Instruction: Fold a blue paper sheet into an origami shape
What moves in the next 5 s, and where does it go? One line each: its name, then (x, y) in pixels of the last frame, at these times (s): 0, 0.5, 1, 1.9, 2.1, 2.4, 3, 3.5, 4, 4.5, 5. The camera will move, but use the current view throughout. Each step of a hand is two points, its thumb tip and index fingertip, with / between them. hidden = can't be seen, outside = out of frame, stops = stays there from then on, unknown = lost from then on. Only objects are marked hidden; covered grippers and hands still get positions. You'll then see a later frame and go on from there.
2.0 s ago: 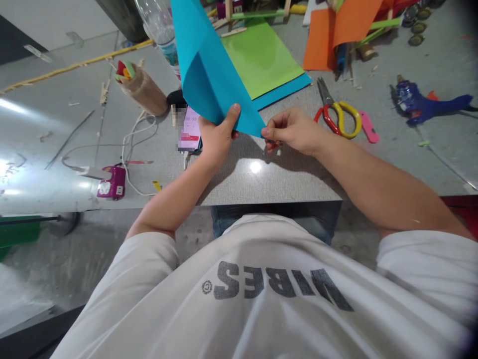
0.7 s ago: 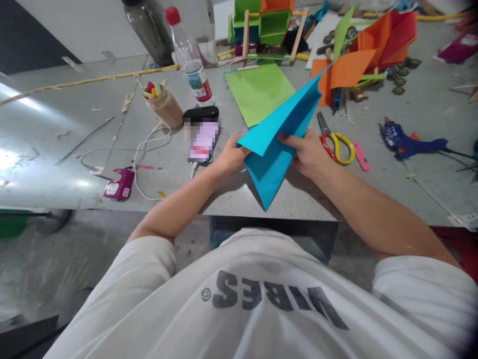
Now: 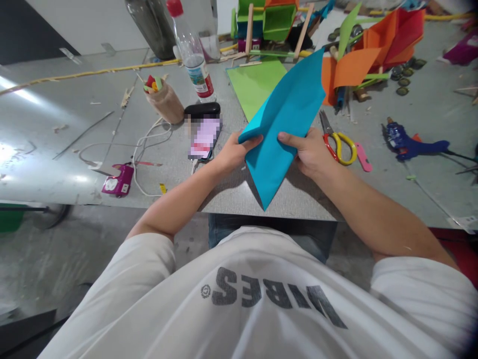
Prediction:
blue folded paper sheet: (279, 128) (279, 144) (285, 170) (292, 184) (290, 186) (285, 176) (268, 167) (266, 165) (268, 165) stops
left hand: (266, 134)/(264, 138) (269, 139)/(254, 152) (264, 149)/(263, 126) (279, 201)/(282, 182) (278, 195)/(284, 178) (280, 191)/(280, 170) (266, 179)/(266, 155) (269, 181)/(271, 154) (270, 185)/(272, 154) (267, 187)/(272, 155) (266, 188)/(272, 156)
right hand: (270, 135)/(276, 124) (297, 108)/(306, 120) (277, 146)/(293, 143) (276, 148)/(278, 134) (287, 175)/(282, 152) (300, 196)/(290, 170) (282, 178)/(269, 161) (285, 181)/(273, 163) (283, 178)/(271, 156) (292, 175)/(280, 154) (292, 176)/(281, 157)

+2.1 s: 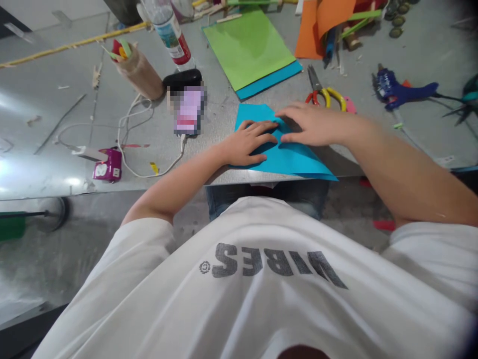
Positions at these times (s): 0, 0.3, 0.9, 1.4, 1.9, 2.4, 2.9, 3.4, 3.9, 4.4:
blue folded paper sheet: (282, 152) (276, 142) (259, 135) stops
left hand: (270, 161)/(276, 145) (272, 158)/(271, 138) (258, 148)/(256, 124) (260, 148)/(260, 122) (261, 152)/(261, 122) (259, 154)/(262, 123) (258, 155)/(262, 124) stops
right hand: (278, 141)/(272, 118) (292, 159)/(280, 135) (273, 144)/(258, 128) (276, 146)/(263, 130) (273, 143)/(260, 122) (282, 138)/(269, 119) (283, 139)/(270, 122) (285, 140)/(272, 121) (291, 143)/(276, 116) (295, 144)/(284, 111)

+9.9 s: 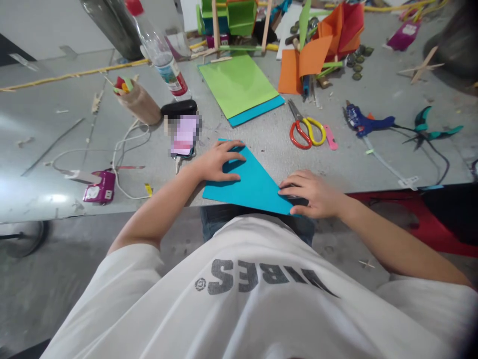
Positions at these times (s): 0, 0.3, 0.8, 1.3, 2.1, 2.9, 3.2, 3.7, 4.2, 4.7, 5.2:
blue folded paper sheet: (247, 182) (249, 187) (244, 173) (245, 136) (239, 112) (250, 110) (248, 159) (242, 173) (247, 188) (245, 180) (246, 179)
left hand: (241, 181)/(245, 162) (243, 178)/(247, 165) (238, 165)/(249, 157) (194, 139)/(239, 155) (232, 132)/(200, 91) unknown
right hand: (283, 208)/(275, 192) (278, 184)/(263, 185) (265, 176)/(261, 175) (261, 97)/(258, 112) (251, 160)/(250, 144) (279, 123)/(293, 92) (280, 167)/(269, 166) (277, 192)/(265, 198) (278, 197)/(262, 187) (286, 195)/(265, 184) (241, 155)/(232, 145)

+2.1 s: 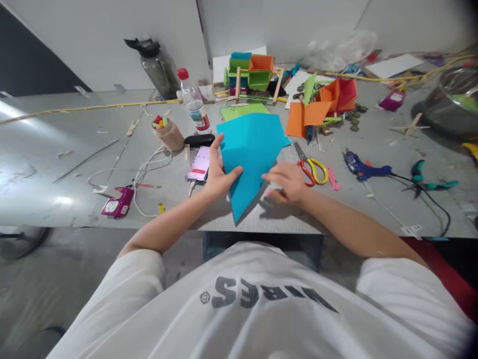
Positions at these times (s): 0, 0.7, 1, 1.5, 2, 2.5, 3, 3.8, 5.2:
blue folded paper sheet: (252, 153) (262, 154) (256, 193) (249, 203) (252, 217) (250, 209) (251, 207) (249, 208) (250, 201)
right hand: (260, 194)/(259, 179) (286, 168)/(299, 145) (286, 203)/(276, 201) (281, 225)/(269, 230) (282, 230)/(267, 218) (290, 229)/(270, 216) (249, 185)/(242, 175) (294, 236)/(278, 226) (283, 210)/(289, 215)

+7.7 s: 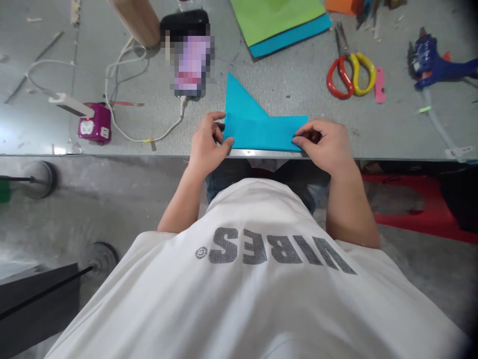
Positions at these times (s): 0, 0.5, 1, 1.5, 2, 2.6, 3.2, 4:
blue folded paper sheet: (256, 127) (258, 124) (256, 125) (257, 126) (255, 123) (255, 123) (253, 117) (258, 120)
left hand: (228, 141)/(225, 118) (228, 136)/(227, 135) (226, 134)/(225, 137) (227, 135)/(224, 138) (237, 140)/(236, 128) (259, 166)/(270, 144) (263, 170)/(274, 144) (239, 161)/(236, 134)
right hand: (291, 140)/(292, 139) (290, 138)/(293, 140) (279, 138)/(293, 141) (279, 140)/(286, 134) (267, 159)/(251, 145) (289, 159)/(282, 142) (283, 165)/(284, 142) (283, 161)/(281, 147)

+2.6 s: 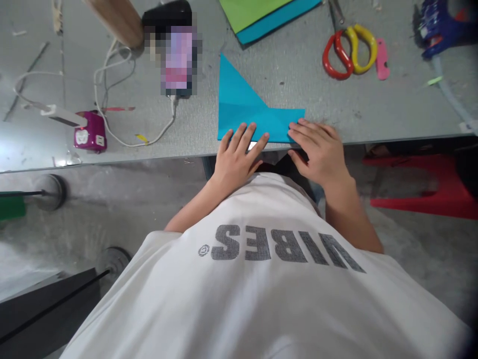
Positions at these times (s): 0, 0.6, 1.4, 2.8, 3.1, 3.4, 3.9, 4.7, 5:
blue folded paper sheet: (250, 115) (248, 109) (253, 112) (262, 155) (250, 122) (236, 95) (245, 102) (243, 95) (243, 85)
small pink folding knife: (382, 60) (382, 60) (382, 60) (382, 60) (382, 60) (390, 50) (405, 62) (262, 84) (259, 90)
left hand: (258, 159)/(268, 136) (263, 163)/(272, 135) (237, 156)/(232, 129) (255, 205)/(248, 208) (266, 150)/(257, 161) (246, 116)/(248, 130) (259, 166)/(263, 130) (259, 162)/(270, 119) (264, 151)/(263, 101)
right hand: (289, 149)/(280, 132) (284, 157)/(282, 133) (283, 152)/(280, 137) (292, 108)/(289, 95) (284, 99)/(271, 94) (363, 52)/(369, 60) (390, 76)/(406, 68) (267, 87)/(266, 90) (265, 90)/(263, 95)

